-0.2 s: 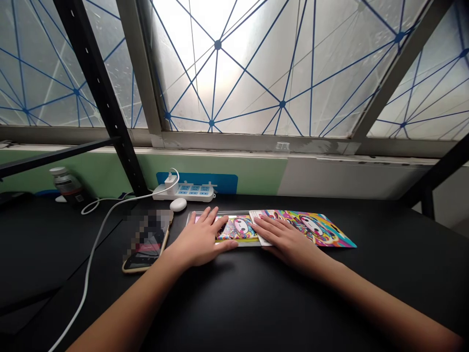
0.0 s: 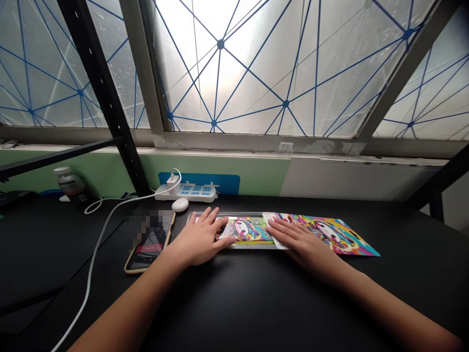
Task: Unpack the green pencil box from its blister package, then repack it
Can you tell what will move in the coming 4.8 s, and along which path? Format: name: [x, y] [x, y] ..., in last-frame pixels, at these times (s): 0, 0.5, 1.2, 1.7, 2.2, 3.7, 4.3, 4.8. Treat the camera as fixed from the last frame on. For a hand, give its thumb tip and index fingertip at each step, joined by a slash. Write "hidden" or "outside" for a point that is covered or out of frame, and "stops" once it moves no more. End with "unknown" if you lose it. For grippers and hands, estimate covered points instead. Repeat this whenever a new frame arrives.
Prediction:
colorful cardboard backing card: [319, 234] [319, 249] [259, 253] [258, 258] stops
clear plastic blister tray: [238, 230] [234, 223] [243, 219] [249, 219] [245, 217] stops
green pencil box with cartoon lids: [237, 230] [232, 223] [241, 219] [246, 219] [244, 219] [249, 219] [252, 272] [257, 278]
left hand: [235, 237]/[227, 219] [231, 229]/[226, 215] [225, 223]/[223, 213] [227, 223]/[228, 213] [217, 211]/[220, 207] [217, 225]/[221, 212] [217, 289]/[209, 246] [219, 294]/[202, 236]
right hand: [284, 243]/[266, 229] [292, 255]/[266, 239] [216, 281]/[204, 258] [215, 283]/[205, 262] [232, 243]/[235, 245] [284, 230]/[279, 214] [284, 291]/[275, 258] [299, 260]/[293, 252]

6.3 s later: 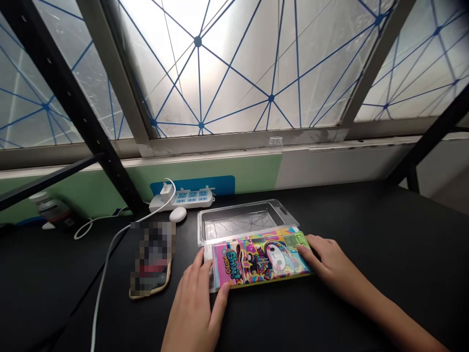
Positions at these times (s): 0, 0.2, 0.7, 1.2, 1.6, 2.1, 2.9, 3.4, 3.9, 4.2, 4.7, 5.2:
colorful cardboard backing card: [253, 236] [253, 236] [253, 236] [253, 236] [253, 236] [253, 236] [253, 236] [253, 236] [253, 236] [253, 236] [272, 263] [274, 269]
clear plastic blister tray: [246, 220] [246, 220] [246, 220] [246, 220] [246, 220] [246, 220] [246, 220] [246, 220] [246, 220] [246, 220] [242, 222] [235, 221]
green pencil box with cartoon lids: [260, 259] [261, 261] [259, 264] [264, 263] [261, 273] [270, 280] [269, 264] [244, 210] [245, 219] [254, 223] [238, 220] [231, 221]
left hand: [221, 284]/[216, 261] [222, 288]/[218, 261] [224, 288]/[209, 248] [224, 288]/[208, 244] [209, 279]/[218, 254] [224, 289]/[216, 255] [219, 282]/[213, 251] [222, 220]/[213, 204] [216, 230]/[213, 217] [231, 224]/[228, 215] [246, 231]/[242, 214] [240, 229]/[237, 216]
right hand: [298, 246]/[302, 256] [298, 246]/[297, 248] [275, 252]/[269, 244] [255, 246]/[256, 243] [280, 288]/[272, 276] [330, 301]/[302, 249] [314, 276]/[303, 238] [277, 218]/[273, 199] [276, 222]/[269, 210] [271, 233]/[264, 228] [268, 312]/[244, 257] [256, 260]/[255, 250]

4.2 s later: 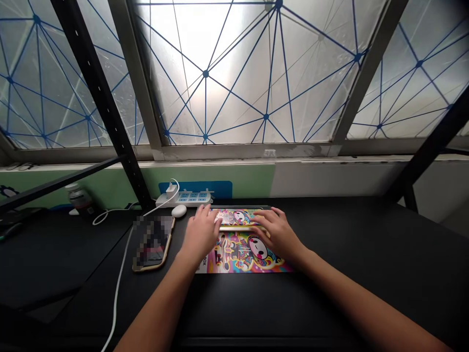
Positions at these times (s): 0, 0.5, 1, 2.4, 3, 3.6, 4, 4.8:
colorful cardboard backing card: [245, 252] [253, 256] [259, 264] [313, 240] [307, 242] [311, 241] [300, 240] [258, 239]
clear plastic blister tray: [242, 221] [231, 218] [225, 217] [225, 232] [227, 233] [245, 234] [245, 234] hidden
green pencil box with cartoon lids: [240, 219] [228, 217] [221, 216] [222, 231] [224, 233] [240, 234] [234, 234] hidden
left hand: [220, 218]/[220, 211] [233, 226]/[232, 212] [228, 223]/[228, 213] [229, 228]/[232, 225] [233, 230]/[237, 225] [211, 203]/[214, 203] [194, 197]/[206, 201] [211, 221]/[206, 198]
right hand: [253, 228]/[249, 224] [238, 286]/[228, 246] [238, 249]/[239, 242] [274, 219]/[279, 223] [269, 218]/[274, 222] [276, 225]/[275, 221] [260, 230]/[260, 215] [269, 214]/[270, 215]

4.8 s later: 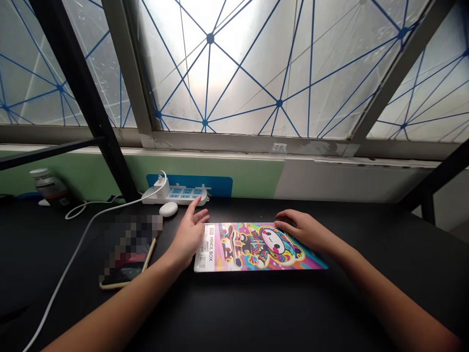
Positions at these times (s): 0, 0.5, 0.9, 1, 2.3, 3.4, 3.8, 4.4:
colorful cardboard backing card: [258, 246] [255, 252] [249, 236] [250, 232] [243, 264] [244, 216] [250, 219] [240, 238]
clear plastic blister tray: hidden hidden [249, 238] [250, 224] [244, 245] [243, 236] [249, 233] hidden
green pencil box with cartoon lids: hidden hidden hidden [251, 214] [243, 241] [243, 237] [249, 232] hidden
left hand: [205, 227]/[200, 198] [207, 220]/[201, 208] [206, 204]/[209, 212] [200, 202]/[208, 207] [230, 264]/[234, 227] [240, 259]/[240, 214] [230, 241]/[231, 213] [232, 260]/[230, 247]
right hand: [276, 223]/[275, 223] [262, 234]/[267, 233] [269, 227]/[276, 220] [272, 225]/[279, 222] [257, 262]/[251, 229] [259, 252]/[262, 215] [262, 241]/[264, 217] [252, 255]/[246, 253]

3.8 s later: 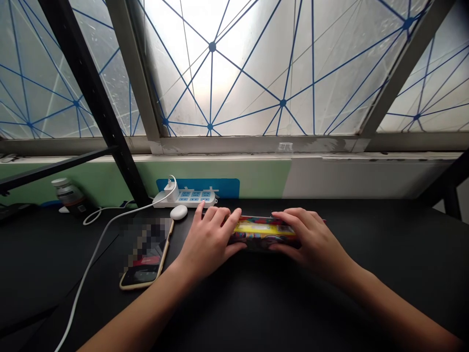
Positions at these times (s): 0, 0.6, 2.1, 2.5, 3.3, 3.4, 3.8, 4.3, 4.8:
colorful cardboard backing card: [260, 219] [250, 238] [279, 240] [296, 238] [312, 236] [311, 237] [320, 236] [329, 253] [241, 280]
clear plastic blister tray: [260, 233] hidden [243, 240] [243, 237] [244, 234] [244, 234] [236, 229] [235, 225] [240, 227]
green pencil box with cartoon lids: [260, 232] hidden hidden [234, 239] [242, 233] [242, 233] [234, 227] [232, 223] [238, 226]
left hand: [242, 241]/[241, 214] [244, 260]/[242, 247] [253, 256]/[238, 223] [252, 255]/[238, 224] [248, 250]/[235, 222] [245, 247]/[233, 221] [232, 232]/[223, 221] [229, 228]/[222, 212] [229, 230]/[226, 221]
right hand: [273, 241]/[275, 217] [265, 255]/[259, 253] [271, 274]/[255, 240] [275, 257]/[263, 235] [270, 263]/[259, 228] [270, 262]/[259, 228] [286, 242]/[265, 224] [293, 242]/[264, 227] [202, 314]/[196, 278]

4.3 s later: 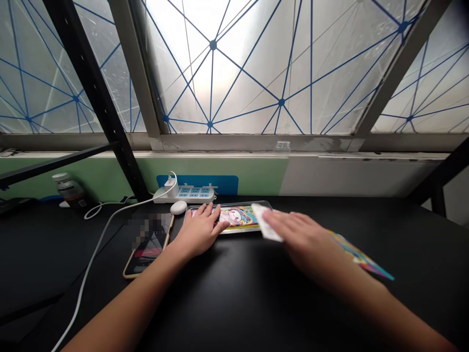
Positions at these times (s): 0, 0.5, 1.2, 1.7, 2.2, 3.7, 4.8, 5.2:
colorful cardboard backing card: [319, 241] [238, 263] [243, 259] stops
green pencil box with cartoon lids: [231, 217] [236, 220] [237, 218] [236, 219] [235, 219] [248, 268] [256, 277] [255, 279]
left hand: [227, 221]/[221, 207] [227, 223]/[224, 215] [227, 223]/[227, 214] [227, 223]/[226, 215] [226, 222]/[227, 213] [209, 288]/[219, 265] [206, 299]/[194, 243] [202, 283]/[198, 248]
right hand: [287, 234]/[261, 220] [202, 298]/[196, 267] [206, 284]/[199, 267] [211, 279]/[203, 265] [238, 226]/[238, 229] [295, 285]/[284, 281] [293, 244]/[289, 237] [305, 261]/[299, 260]

